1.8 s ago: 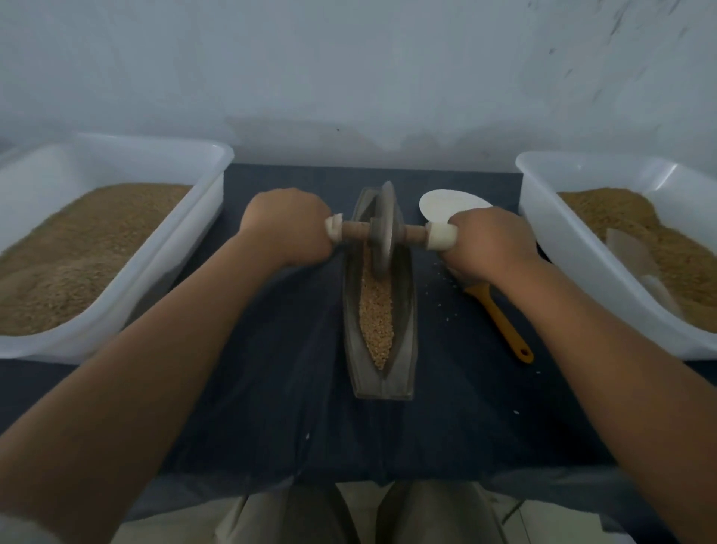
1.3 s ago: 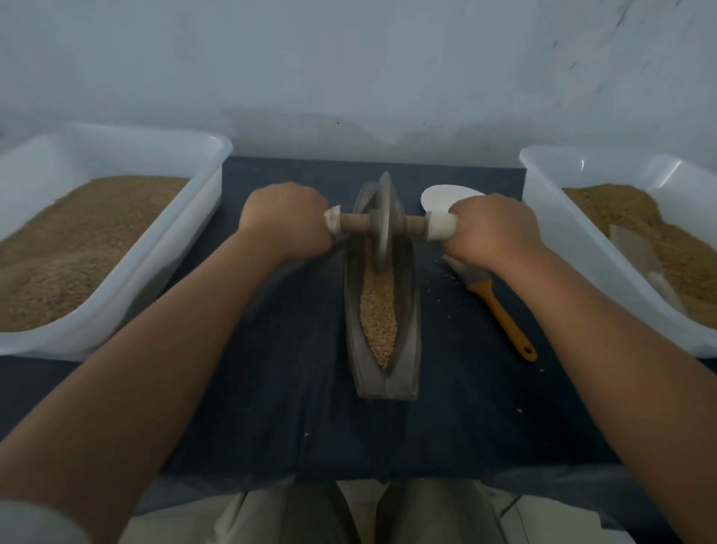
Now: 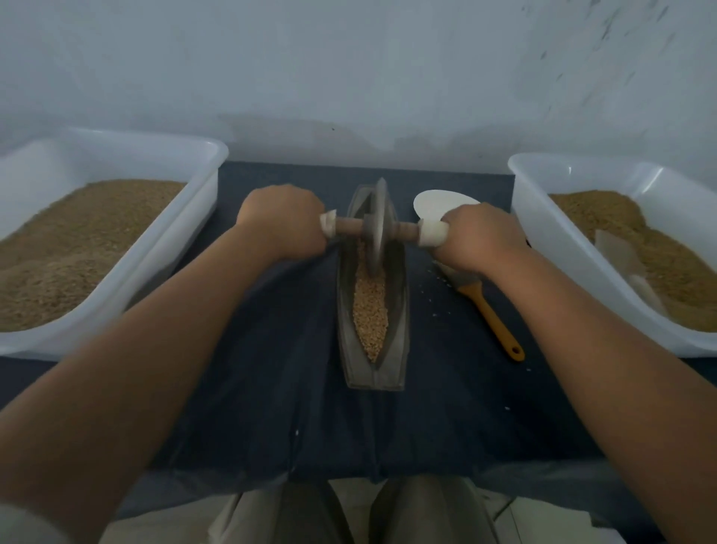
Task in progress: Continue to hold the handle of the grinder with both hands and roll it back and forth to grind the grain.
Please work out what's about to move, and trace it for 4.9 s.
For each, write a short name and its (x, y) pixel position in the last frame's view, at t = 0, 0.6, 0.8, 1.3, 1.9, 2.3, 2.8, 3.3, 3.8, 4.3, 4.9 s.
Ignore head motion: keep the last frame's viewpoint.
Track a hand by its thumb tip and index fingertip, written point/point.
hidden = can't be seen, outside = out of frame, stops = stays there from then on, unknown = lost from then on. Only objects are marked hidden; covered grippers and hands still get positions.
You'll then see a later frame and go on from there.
metal grinding wheel with wooden handles: (378, 228) (374, 227) (373, 278) (379, 258) (370, 249) (374, 226) (376, 252) (375, 289) (369, 275) (378, 240) (371, 232)
left hand: (329, 232)/(306, 233) (321, 237)/(302, 240) (302, 285)/(283, 292) (319, 255)/(297, 263) (316, 258)/(294, 265) (325, 231)/(302, 234) (313, 255)/(295, 259) (298, 290)/(275, 295) (299, 287)/(281, 294) (327, 241)/(301, 241) (328, 237)/(299, 246)
right hand: (438, 244)/(447, 245) (439, 237)/(449, 234) (447, 299)/(448, 294) (444, 289)/(453, 286) (443, 268)/(451, 264) (435, 243)/(445, 242) (436, 273)/(452, 273) (446, 312)/(455, 306) (445, 285)/(462, 288) (437, 260)/(449, 259) (436, 245)/(448, 246)

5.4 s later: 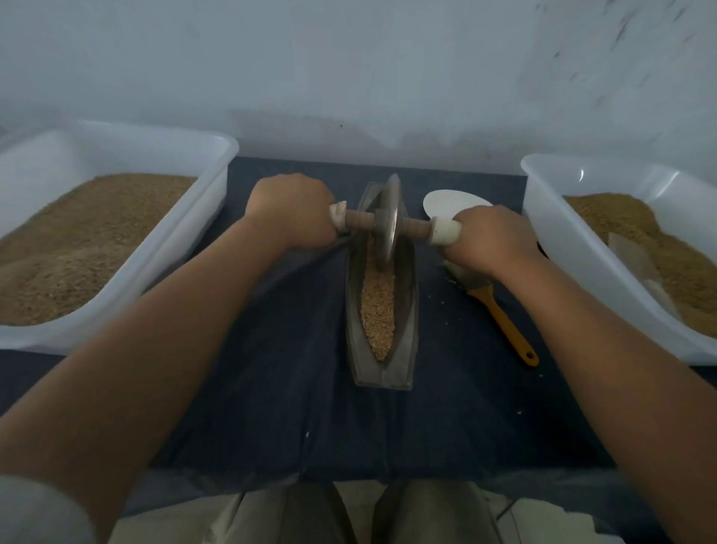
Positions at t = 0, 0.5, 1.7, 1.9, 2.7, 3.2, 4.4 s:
metal grinding wheel with wooden handles: (389, 223) (386, 246) (382, 243) (384, 225) (389, 280) (385, 253) (383, 245)
left hand: (335, 224)/(312, 225) (324, 245)/(303, 251) (323, 249)/(303, 256) (348, 228)/(310, 241) (309, 277)/(287, 284) (324, 251)/(300, 261) (338, 241)/(301, 251)
right hand: (443, 242)/(462, 242) (445, 261)/(464, 265) (450, 259)/(466, 260) (453, 237)/(463, 237) (465, 312)/(467, 309) (457, 269)/(469, 273) (453, 259)/(469, 264)

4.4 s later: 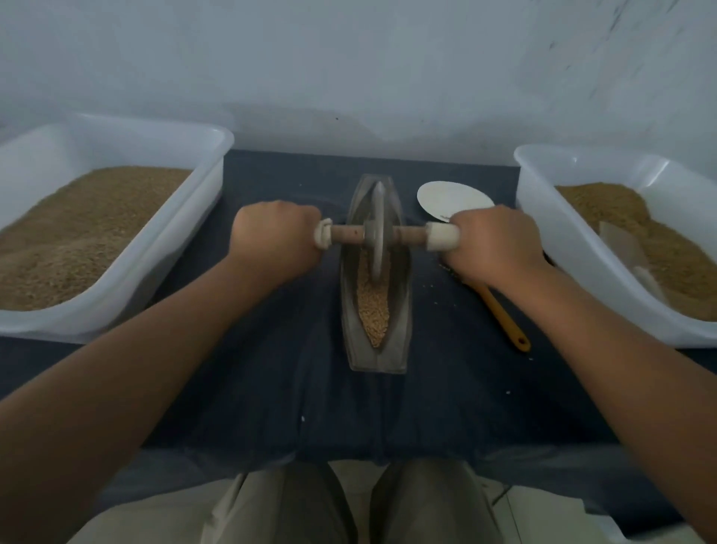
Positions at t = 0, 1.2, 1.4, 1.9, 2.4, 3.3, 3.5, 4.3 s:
metal grinding wheel with wooden handles: (378, 234) (377, 226) (381, 273) (375, 253) (376, 218) (382, 265) (374, 210) (380, 243)
left hand: (333, 231)/(297, 241) (326, 225)/(301, 234) (315, 260)/(284, 271) (316, 252)/(288, 264) (339, 224)/(304, 228) (314, 257)/(285, 267) (330, 211)/(304, 220) (316, 243)/(298, 248)
right hand: (446, 248)/(461, 252) (444, 240)/(461, 243) (447, 292)/(466, 294) (448, 262)/(470, 267) (441, 228)/(461, 230) (449, 283)/(469, 285) (444, 228)/(454, 226) (450, 259)/(462, 261)

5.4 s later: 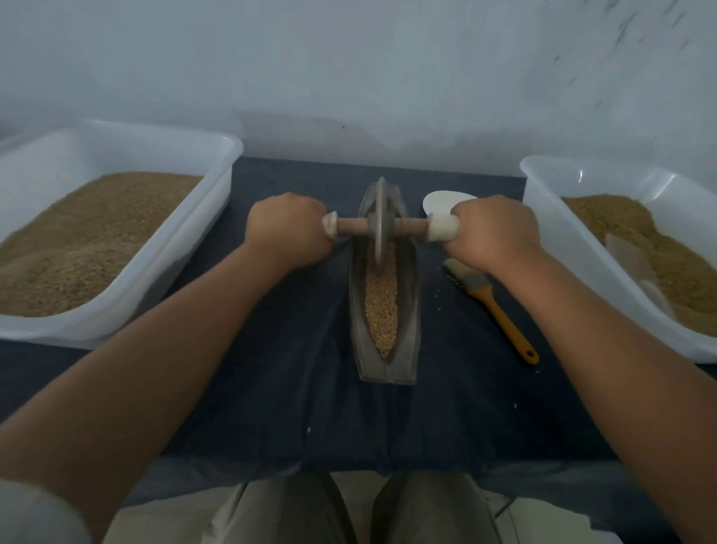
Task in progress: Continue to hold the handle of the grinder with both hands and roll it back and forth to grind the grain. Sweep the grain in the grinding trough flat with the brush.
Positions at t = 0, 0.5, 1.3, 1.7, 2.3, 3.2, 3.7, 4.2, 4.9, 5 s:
metal grinding wheel with wooden handles: (381, 225) (386, 237) (387, 231) (386, 254) (373, 249) (350, 210) (339, 207) (352, 215) stops
orange-handled brush: (491, 304) (491, 304) (491, 304) (491, 304) (491, 304) (425, 213) (406, 211) (456, 256) (402, 277) (409, 262)
left hand: (349, 229)/(310, 234) (328, 229)/(305, 234) (337, 222)/(311, 231) (326, 243)/(305, 250) (317, 255)/(299, 279) (305, 249)/(306, 253) (299, 248)/(298, 247) (309, 250)/(311, 252) (304, 249)/(293, 268) (307, 253)/(294, 269)
right hand: (447, 236)/(464, 237) (445, 255)/(468, 262) (446, 244)/(469, 255) (445, 273)/(468, 277) (520, 258)/(517, 254) (427, 203)/(431, 219) (409, 199)/(420, 218) (484, 175)/(474, 236) (409, 232)/(414, 268) (421, 214)/(422, 251)

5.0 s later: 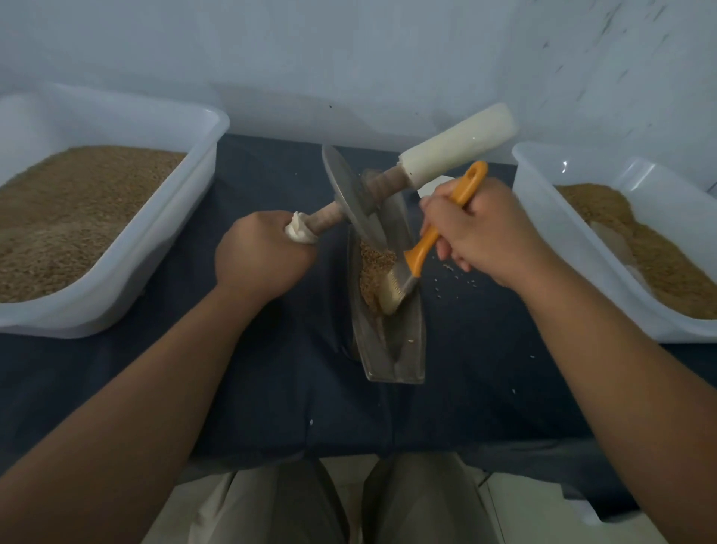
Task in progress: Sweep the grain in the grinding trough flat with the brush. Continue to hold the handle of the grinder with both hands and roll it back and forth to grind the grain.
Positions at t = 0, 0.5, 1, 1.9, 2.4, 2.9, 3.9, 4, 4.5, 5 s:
metal grinding wheel with wooden handles: (355, 199) (356, 200) (358, 203) (367, 227) (387, 257) (381, 237) (381, 239) (381, 216) (380, 231) (385, 256)
orange-handled brush: (426, 245) (429, 251) (432, 270) (498, 285) (572, 302) stops
left hand: (302, 236)/(290, 253) (305, 234)/(291, 252) (307, 238)/(295, 253) (311, 244)/(294, 263) (325, 244)/(298, 261) (312, 245)/(299, 250) (317, 246)/(299, 248) (325, 219)/(308, 222) (318, 234)/(303, 237) (315, 263)/(294, 263)
right hand: (426, 197)/(427, 235) (425, 196)/(426, 238) (426, 215)/(428, 254) (519, 316)/(478, 285) (436, 279)/(457, 270) (435, 249)/(453, 251) (436, 243)/(459, 246) (435, 219)/(454, 227) (437, 239)/(457, 244) (444, 266)/(468, 269)

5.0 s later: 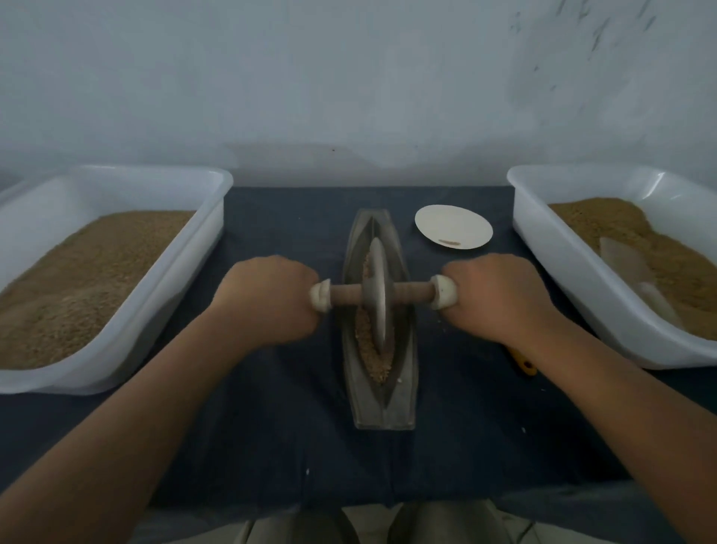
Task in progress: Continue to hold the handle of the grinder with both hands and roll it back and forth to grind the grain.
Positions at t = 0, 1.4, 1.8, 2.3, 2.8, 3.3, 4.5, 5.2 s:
metal grinding wheel with wooden handles: (379, 294) (373, 246) (377, 284) (386, 306) (386, 302) (377, 269) (381, 258) (386, 283)
left hand: (312, 305)/(292, 307) (325, 256)/(307, 265) (314, 294)/(295, 300) (308, 308)/(284, 315) (309, 306)/(290, 313) (321, 276)/(302, 284) (325, 260)/(308, 268) (319, 280)/(299, 286)
right hand: (439, 299)/(465, 301) (431, 252)/(447, 252) (437, 291)/(458, 292) (451, 325)/(467, 322) (449, 315)/(469, 315) (439, 276)/(458, 283) (438, 267)/(454, 272) (441, 295)/(463, 298)

